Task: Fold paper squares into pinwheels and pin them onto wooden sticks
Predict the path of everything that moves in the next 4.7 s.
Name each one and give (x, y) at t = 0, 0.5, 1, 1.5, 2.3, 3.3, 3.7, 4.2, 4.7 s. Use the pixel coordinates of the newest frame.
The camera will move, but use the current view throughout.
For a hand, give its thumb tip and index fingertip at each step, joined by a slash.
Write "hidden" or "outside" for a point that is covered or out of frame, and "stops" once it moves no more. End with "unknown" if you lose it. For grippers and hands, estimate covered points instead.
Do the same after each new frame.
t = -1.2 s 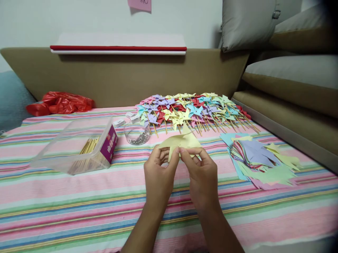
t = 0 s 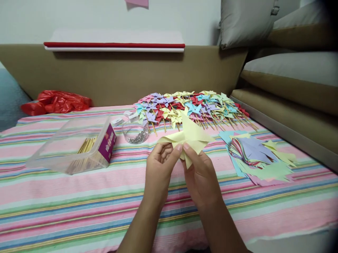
pale yellow paper pinwheel: (186, 139) (160, 137) (172, 140) (177, 139) (180, 139) (188, 144) (183, 143) (163, 142) (174, 142)
left hand: (182, 145)/(179, 141) (160, 138)/(159, 140) (169, 141)/(168, 147) (177, 144)/(172, 151) (179, 145)/(175, 151) (176, 148)/(173, 142) (183, 146)/(181, 149) (161, 139)/(161, 141) (173, 143)/(173, 149)
right hand: (185, 143)/(183, 135) (183, 148)/(191, 133) (177, 152)/(177, 152) (180, 146)/(182, 149) (179, 146)/(187, 149) (186, 145)/(184, 141) (181, 145)/(181, 143) (176, 158)/(177, 144) (183, 147)/(183, 149)

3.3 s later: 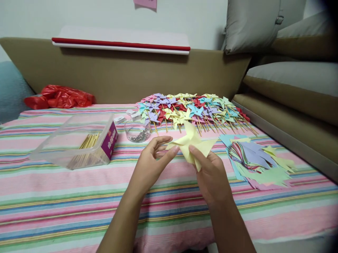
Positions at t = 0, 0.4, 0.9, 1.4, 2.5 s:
pale yellow paper pinwheel: (191, 144) (186, 143) (167, 141) (177, 142) (182, 142)
left hand: (178, 148)/(175, 142) (186, 146)/(183, 149) (165, 138)/(165, 141) (176, 143)/(176, 149) (185, 146)/(182, 151)
right hand: (189, 145)/(187, 141) (184, 145)/(184, 143) (179, 157)/(180, 144) (186, 147)/(185, 149) (184, 146)/(189, 151)

